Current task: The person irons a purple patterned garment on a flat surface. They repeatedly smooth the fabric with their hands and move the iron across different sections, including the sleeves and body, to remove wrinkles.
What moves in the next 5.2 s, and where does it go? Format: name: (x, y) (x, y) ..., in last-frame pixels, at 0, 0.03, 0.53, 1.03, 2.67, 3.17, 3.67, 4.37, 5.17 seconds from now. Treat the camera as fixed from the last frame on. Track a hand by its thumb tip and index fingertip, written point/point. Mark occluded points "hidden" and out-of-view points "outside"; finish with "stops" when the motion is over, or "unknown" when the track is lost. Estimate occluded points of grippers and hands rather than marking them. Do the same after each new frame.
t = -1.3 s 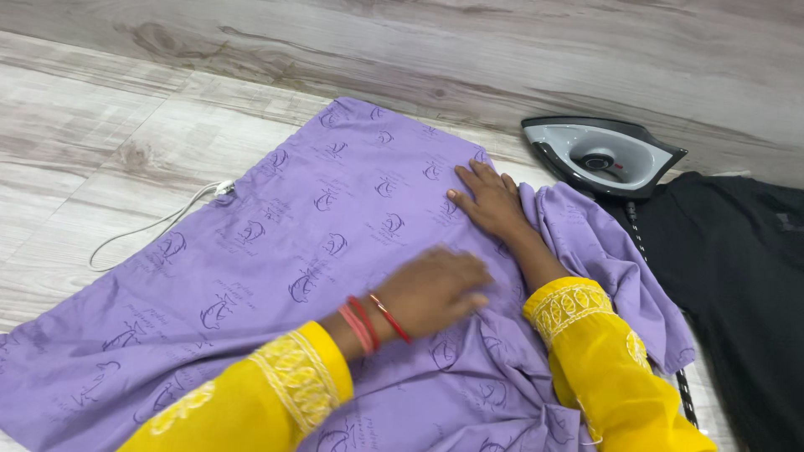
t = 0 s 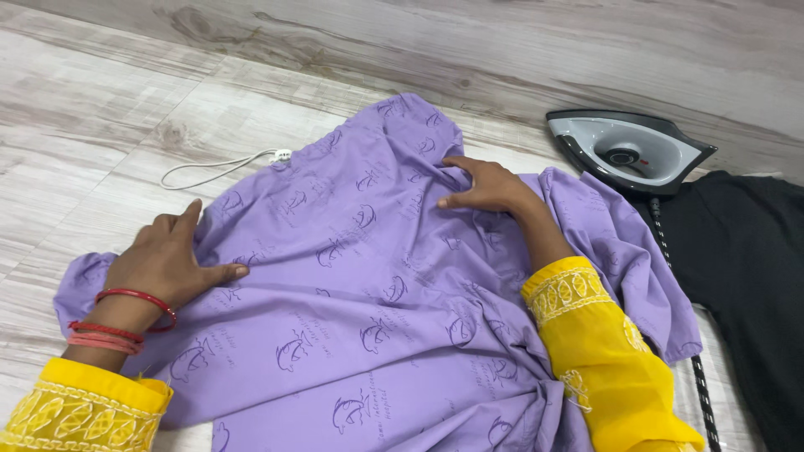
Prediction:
purple patterned garment: (383, 282) (383, 283) (400, 288) (486, 302) outside outside outside outside outside
left hand: (244, 274)/(200, 206) (244, 272)/(201, 206) (286, 229)/(266, 213) (368, 260)/(368, 242) outside outside outside (741, 258)/(737, 232) (454, 203)/(448, 183)
right hand: (445, 205)/(444, 159) (447, 218)/(442, 160) (532, 200)/(533, 191) (657, 154)/(661, 165) unknown

